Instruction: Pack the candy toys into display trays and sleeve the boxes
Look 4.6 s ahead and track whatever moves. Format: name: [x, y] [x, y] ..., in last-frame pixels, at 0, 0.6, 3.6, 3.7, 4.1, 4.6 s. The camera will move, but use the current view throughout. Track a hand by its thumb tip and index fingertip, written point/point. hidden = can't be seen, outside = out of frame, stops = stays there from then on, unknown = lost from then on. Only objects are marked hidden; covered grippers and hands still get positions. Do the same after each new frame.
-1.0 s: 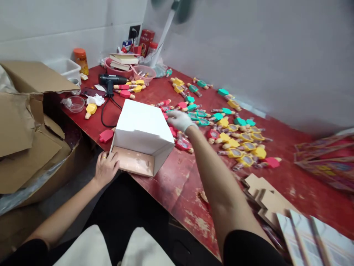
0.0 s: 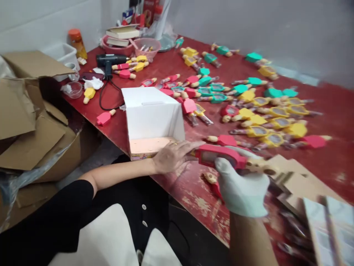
white cardboard display box: [154, 122] [161, 118] [187, 124] [182, 118] [187, 116] [187, 116]
red bear candy toy: [222, 157] [145, 134] hidden hidden [163, 134] [162, 128]
red bear candy toy: [227, 140] [227, 140] [159, 148] [155, 145] [160, 138] [161, 135]
red bear candy toy: hidden [242, 156] [242, 156] [242, 156] [244, 152] [221, 175]
left hand: [197, 160]/[198, 141] [154, 162]/[158, 160] [166, 120]/[170, 125] [168, 130]/[169, 125] [174, 118]/[175, 104] [193, 181]/[196, 171]
right hand: [220, 159]/[228, 146] [139, 137]/[143, 133] [155, 156]/[160, 147] [150, 154]/[155, 148] [231, 144]/[243, 153] [212, 188]/[231, 167]

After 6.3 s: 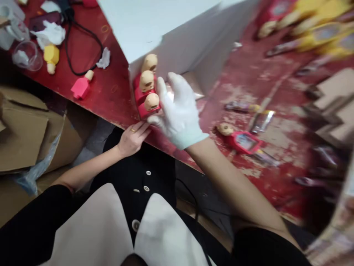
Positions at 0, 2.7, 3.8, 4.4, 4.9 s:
white cardboard display box: [177, 44] [160, 57] [166, 41] [168, 49] [168, 49]
red bear candy toy: [149, 109] [132, 110] stops
yellow bear candy toy: hidden [259, 88] [161, 85] [141, 144] [162, 148]
left hand: [145, 137]/[153, 133] [126, 57]/[121, 71] [143, 54]/[135, 54] [157, 147]/[138, 118] [171, 132]/[159, 129]
right hand: [155, 114]/[165, 85] [272, 75]/[283, 51] [159, 98]/[159, 82] [168, 107]/[163, 101] [173, 108]/[175, 93]

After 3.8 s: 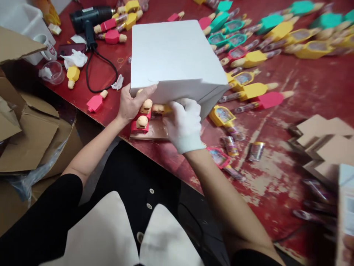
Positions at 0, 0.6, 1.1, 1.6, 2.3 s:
white cardboard display box: [174, 78] [186, 89] stops
yellow bear candy toy: [168, 109] [152, 159] [167, 165] [185, 166] [194, 185]
left hand: [158, 87]/[150, 85] [167, 164]/[150, 136] [177, 151]/[165, 147] [189, 150]/[182, 148] [207, 177]/[195, 170]
right hand: [166, 120]/[167, 107] [176, 130]/[171, 124] [178, 130]/[180, 118] [195, 186]/[199, 174] [209, 193]/[190, 207]

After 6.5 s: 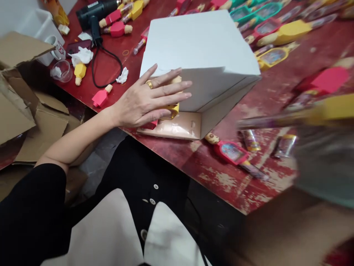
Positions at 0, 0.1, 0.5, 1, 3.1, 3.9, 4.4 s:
yellow bear candy toy: [187, 113] [181, 116] [168, 124] [165, 112] stops
green bear candy toy: hidden hidden hidden hidden [234, 109] [189, 87] [189, 87]
green bear candy toy: hidden hidden hidden hidden [287, 83] [316, 70] [330, 63]
red bear candy toy: [330, 80] [330, 80] [330, 80] [335, 65] outside stops
left hand: [174, 117]/[183, 99] [172, 113]/[185, 98] [169, 112]/[189, 97] [185, 107]/[198, 66] [176, 115]/[187, 83] [175, 113]/[188, 74] [177, 115]/[188, 77]

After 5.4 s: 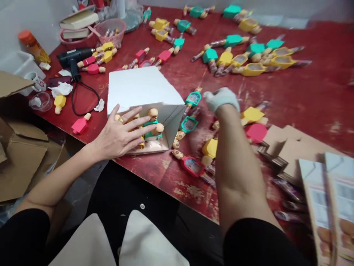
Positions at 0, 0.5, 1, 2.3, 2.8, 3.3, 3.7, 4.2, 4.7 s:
white cardboard display box: [145, 109] [145, 109] [145, 109] hidden [127, 116] stops
green bear candy toy: [193, 98] [257, 123] [154, 142] [142, 143] stops
red bear candy toy: hidden hidden hidden hidden [231, 157] [192, 205] [215, 187] [175, 160] [174, 159]

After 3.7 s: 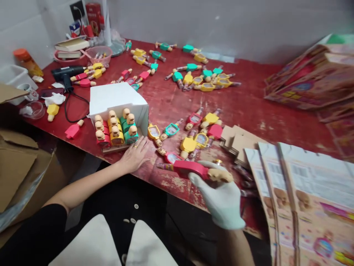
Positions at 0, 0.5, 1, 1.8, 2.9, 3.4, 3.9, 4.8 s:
red bear candy toy: [190, 169] [159, 152] [157, 149] [145, 129] hidden [143, 124] stops
red bear candy toy: [215, 132] [215, 132] [215, 132] hidden hidden hidden hidden [142, 130]
left hand: [149, 160]/[149, 143] [139, 164]/[143, 155] [140, 166]/[143, 158] [141, 166]/[144, 158] [144, 170]/[145, 160] [143, 169]/[146, 159] [143, 168]/[146, 159] [143, 164]/[146, 155]
right hand: [190, 171]/[197, 164] [157, 156]/[164, 146] [156, 156]/[163, 144] [141, 135]/[147, 126] unknown

